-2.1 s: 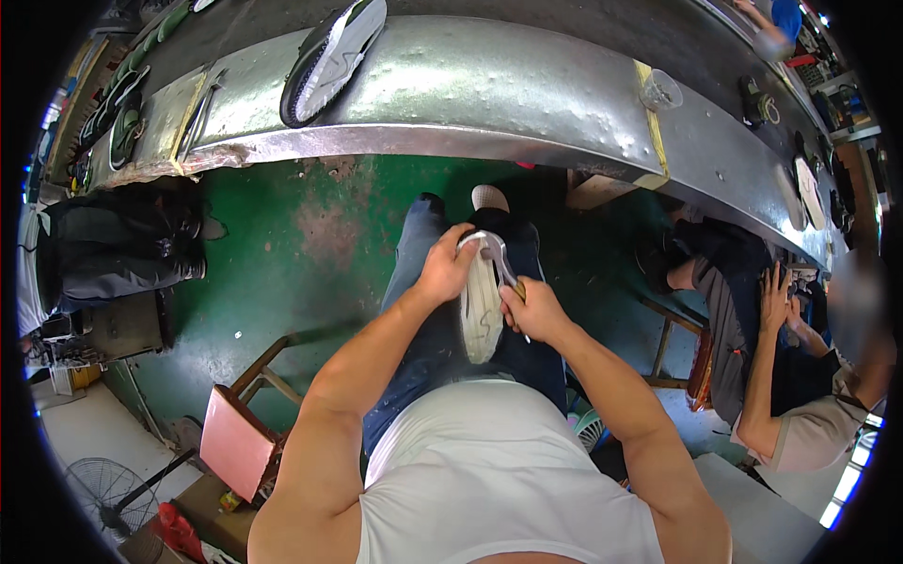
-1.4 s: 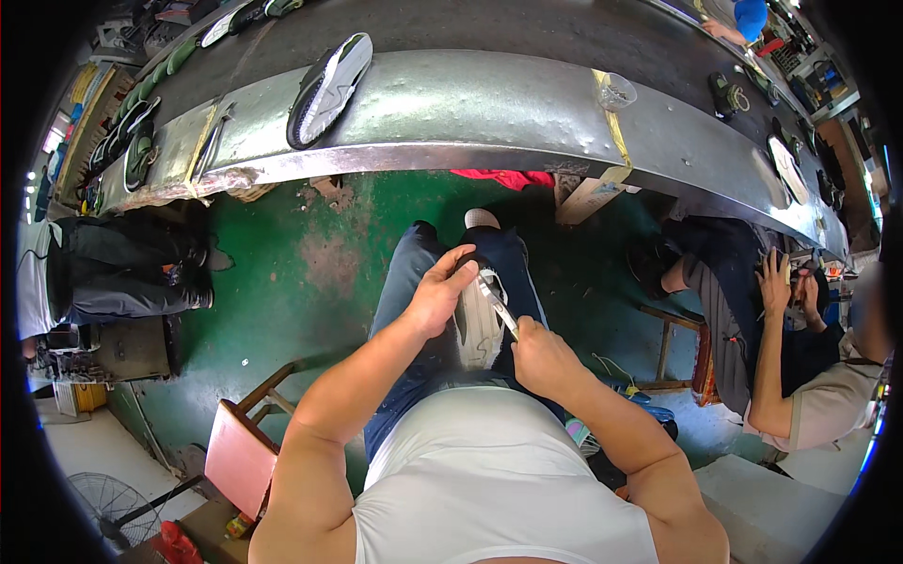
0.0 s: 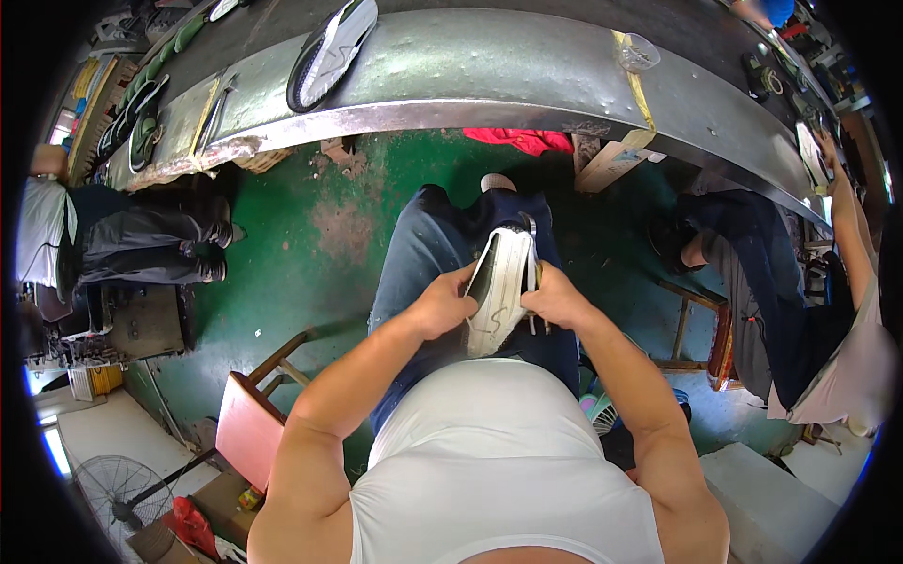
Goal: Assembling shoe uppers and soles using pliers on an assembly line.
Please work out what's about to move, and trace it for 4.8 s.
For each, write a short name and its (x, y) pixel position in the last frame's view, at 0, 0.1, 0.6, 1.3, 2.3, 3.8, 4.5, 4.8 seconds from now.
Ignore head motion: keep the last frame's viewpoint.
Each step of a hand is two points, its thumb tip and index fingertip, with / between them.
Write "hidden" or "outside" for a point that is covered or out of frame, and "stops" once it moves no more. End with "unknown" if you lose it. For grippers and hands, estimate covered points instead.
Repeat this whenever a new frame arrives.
metal lasting pliers: (533, 268) (541, 275) (526, 309) (536, 297) (560, 295) (525, 293) (551, 289) (528, 257)
black shoe on green last: (498, 292) (498, 289) (514, 288) (515, 279) (506, 273) stops
left hand: (474, 302)/(489, 266) (479, 311)/(493, 267) (491, 315)/(485, 279) (496, 297)/(499, 265) (475, 326)/(470, 260) (494, 289)/(484, 259) (496, 289)/(506, 253) (495, 303)/(496, 262)
right hand: (516, 296)/(513, 278) (528, 297)/(520, 283) (552, 324)/(555, 306) (552, 321)/(559, 312) (555, 324)/(559, 325) (545, 312)/(547, 288) (549, 306)/(545, 317) (535, 272)/(545, 290)

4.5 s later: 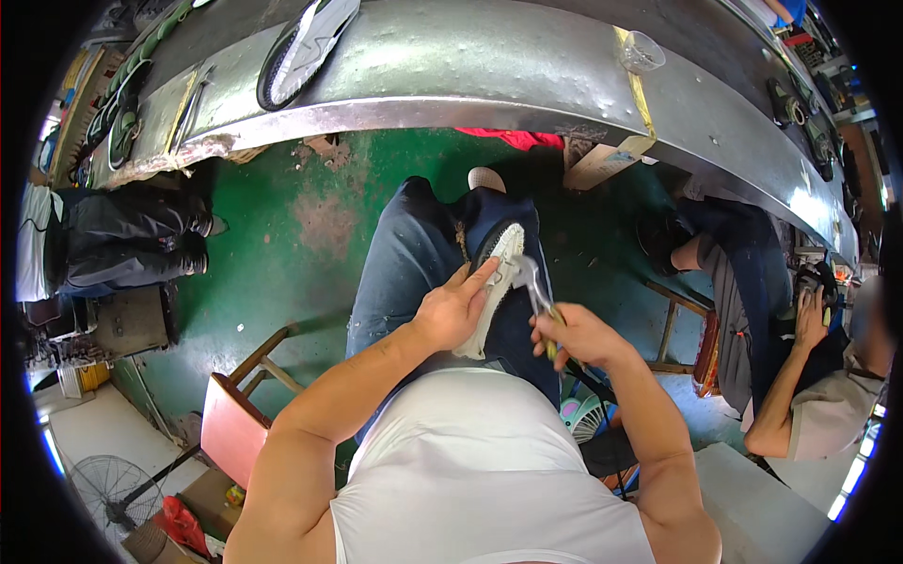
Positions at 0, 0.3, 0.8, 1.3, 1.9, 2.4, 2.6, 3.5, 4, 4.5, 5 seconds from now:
metal lasting pliers: (538, 299) (512, 270) (491, 323) (542, 287) (549, 244) (546, 274) (545, 291) (459, 313) (541, 330) (516, 300) (504, 285)
black shoe on green last: (490, 285) (486, 287) (490, 288) (463, 158) outside outside stops
black shoe on green last: (306, 52) (306, 52) (306, 52) (306, 52) (306, 52) (320, 107) (407, 254) (459, 290) (458, 289) (453, 273) (450, 267)
left hand: (480, 296)/(492, 259) (479, 310)/(481, 268) (475, 325)/(460, 273) (416, 218)/(418, 157) outside (322, 19)/(336, 17) (383, 198)/(385, 152) (443, 251)/(442, 217) (458, 248)/(465, 223) (454, 228)/(461, 214) (452, 222)/(460, 208)
right hand: (535, 317)/(530, 328) (522, 282)/(531, 299) (515, 314)/(524, 319) (537, 308)/(526, 322) (543, 290)/(524, 313) (534, 302)/(523, 314) (531, 325)/(525, 314) (491, 316)/(486, 320) (498, 302)/(508, 319) (486, 276)/(483, 288) (477, 273)/(483, 280)

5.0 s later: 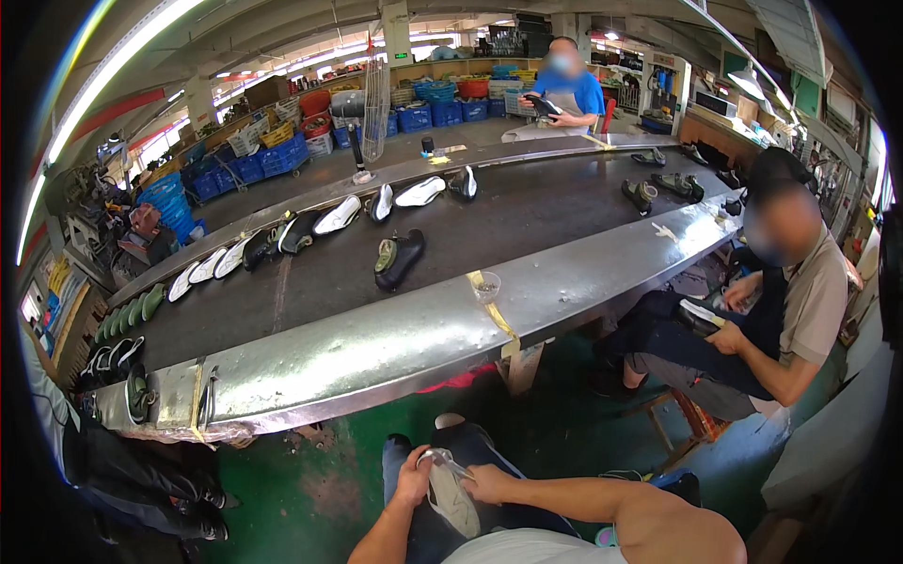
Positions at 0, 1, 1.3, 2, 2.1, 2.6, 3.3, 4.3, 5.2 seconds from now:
metal lasting pliers: (457, 468) hidden hidden hidden (435, 514) (435, 514) (435, 514) (493, 523) (474, 491)
black shoe on green last: (450, 495) (468, 494) (482, 507) (471, 506) (473, 504) (473, 495) (472, 501) (476, 492) (489, 495)
left hand: (429, 459)/(431, 447) (459, 520)/(434, 476) (477, 532)/(443, 485) (427, 481)/(443, 470) (427, 479)/(445, 468) (435, 465)/(448, 464) (448, 476)/(440, 466) (442, 485)/(445, 483) (447, 498)/(460, 492)
right hand: (461, 482)/(469, 486) (479, 479)/(468, 493) (481, 497)/(472, 512) (477, 501)/(485, 517) (477, 498)/(484, 488) (468, 518)/(449, 473) (480, 517)/(461, 482) (538, 533)/(521, 510) (525, 495)/(525, 487)

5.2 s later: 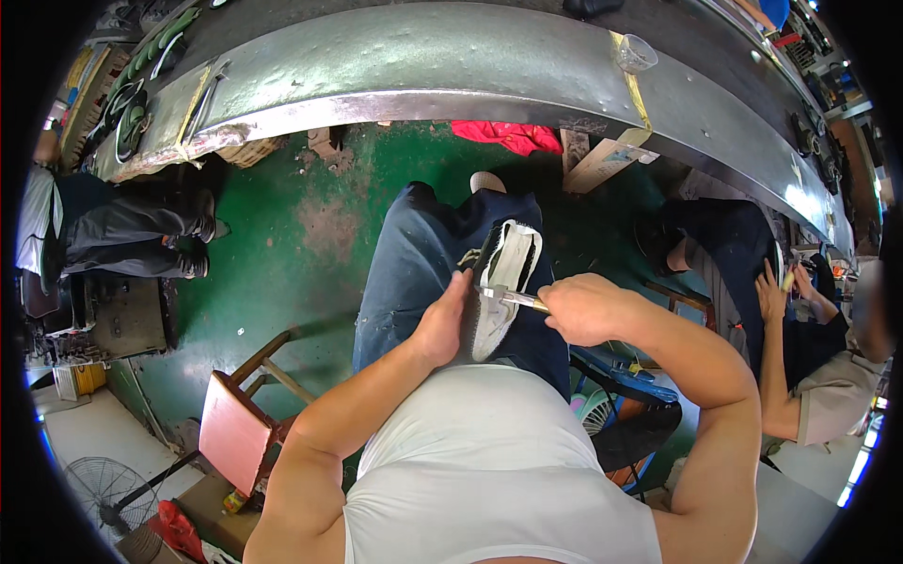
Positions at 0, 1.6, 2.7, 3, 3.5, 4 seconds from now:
metal lasting pliers: (519, 299) (524, 251) (551, 301) (531, 300) (531, 287) (546, 278)
left hand: (462, 281)/(476, 274) (479, 297)/(462, 258) (481, 293)/(470, 262) (485, 290)/(481, 290) (483, 288)/(477, 262) (504, 299)/(484, 247)
right hand: (554, 323)/(557, 311) (528, 272)/(541, 281) (551, 337)/(552, 334) (544, 330)/(544, 324) (546, 309)/(552, 302) (562, 302)/(561, 273)

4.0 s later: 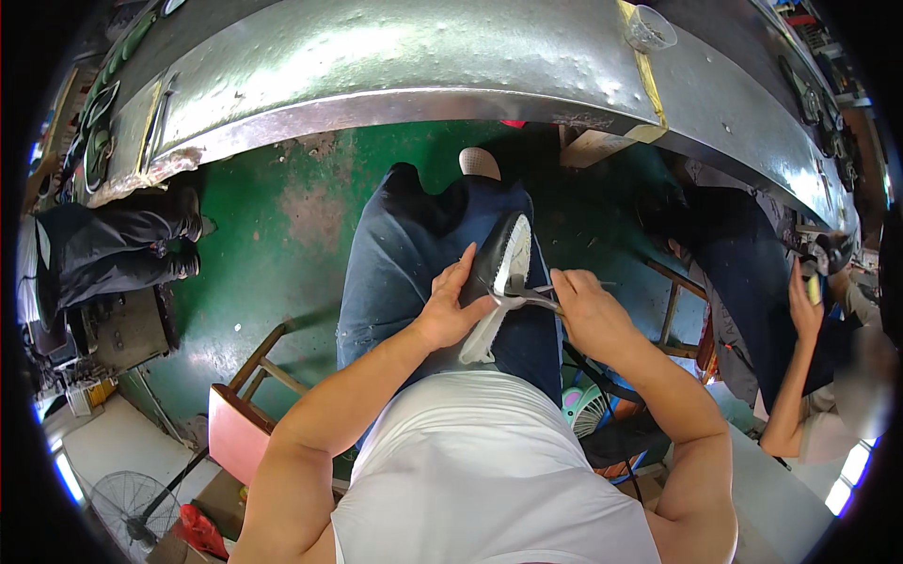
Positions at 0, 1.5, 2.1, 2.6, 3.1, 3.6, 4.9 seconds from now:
metal lasting pliers: (533, 298) (569, 287) (733, 77) (725, 74) (714, 52) stops
black shoe on green last: (495, 288) (475, 295) (506, 43) outside stops
black shoe with white underside: hidden outside outside outside outside outside (233, 45)
left hand: (492, 307)/(469, 248) (457, 324)/(456, 276) (454, 38)/(519, 56) outside outside outside outside
right hand: (553, 313)/(553, 281) (576, 296)/(571, 307) (725, 99)/(736, 109) (720, 110)/(731, 102) (721, 123)/(734, 110) (717, 115)/(730, 102) (705, 113)/(720, 98)

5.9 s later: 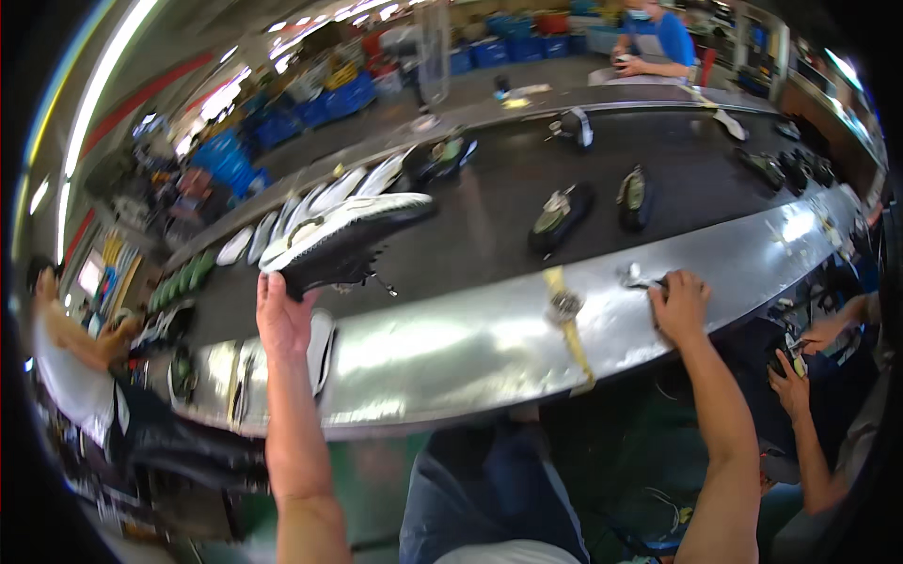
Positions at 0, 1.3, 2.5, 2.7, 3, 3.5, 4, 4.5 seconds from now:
metal lasting pliers: (645, 283) (565, 526) (594, 508) (573, 505) (582, 510) (585, 510) (578, 521) (596, 529)
black shoe with white underside: (343, 243) (488, 558) (526, 519) (528, 521) (528, 518) (536, 513) (537, 514) (528, 511)
left hand: (265, 273)/(292, 255) (438, 515)/(487, 479) (512, 497)/(514, 488) (519, 492)/(515, 488) (522, 471)/(511, 478) (531, 440)/(533, 457) (490, 422)/(490, 432) (556, 477)/(544, 451)
right hand: (656, 290)/(670, 281) (599, 505)/(584, 481) (607, 520)/(609, 515) (589, 515)/(590, 506) (601, 520)/(606, 511) (599, 524)/(607, 519) (596, 538)/(606, 529) (609, 548)/(610, 540)

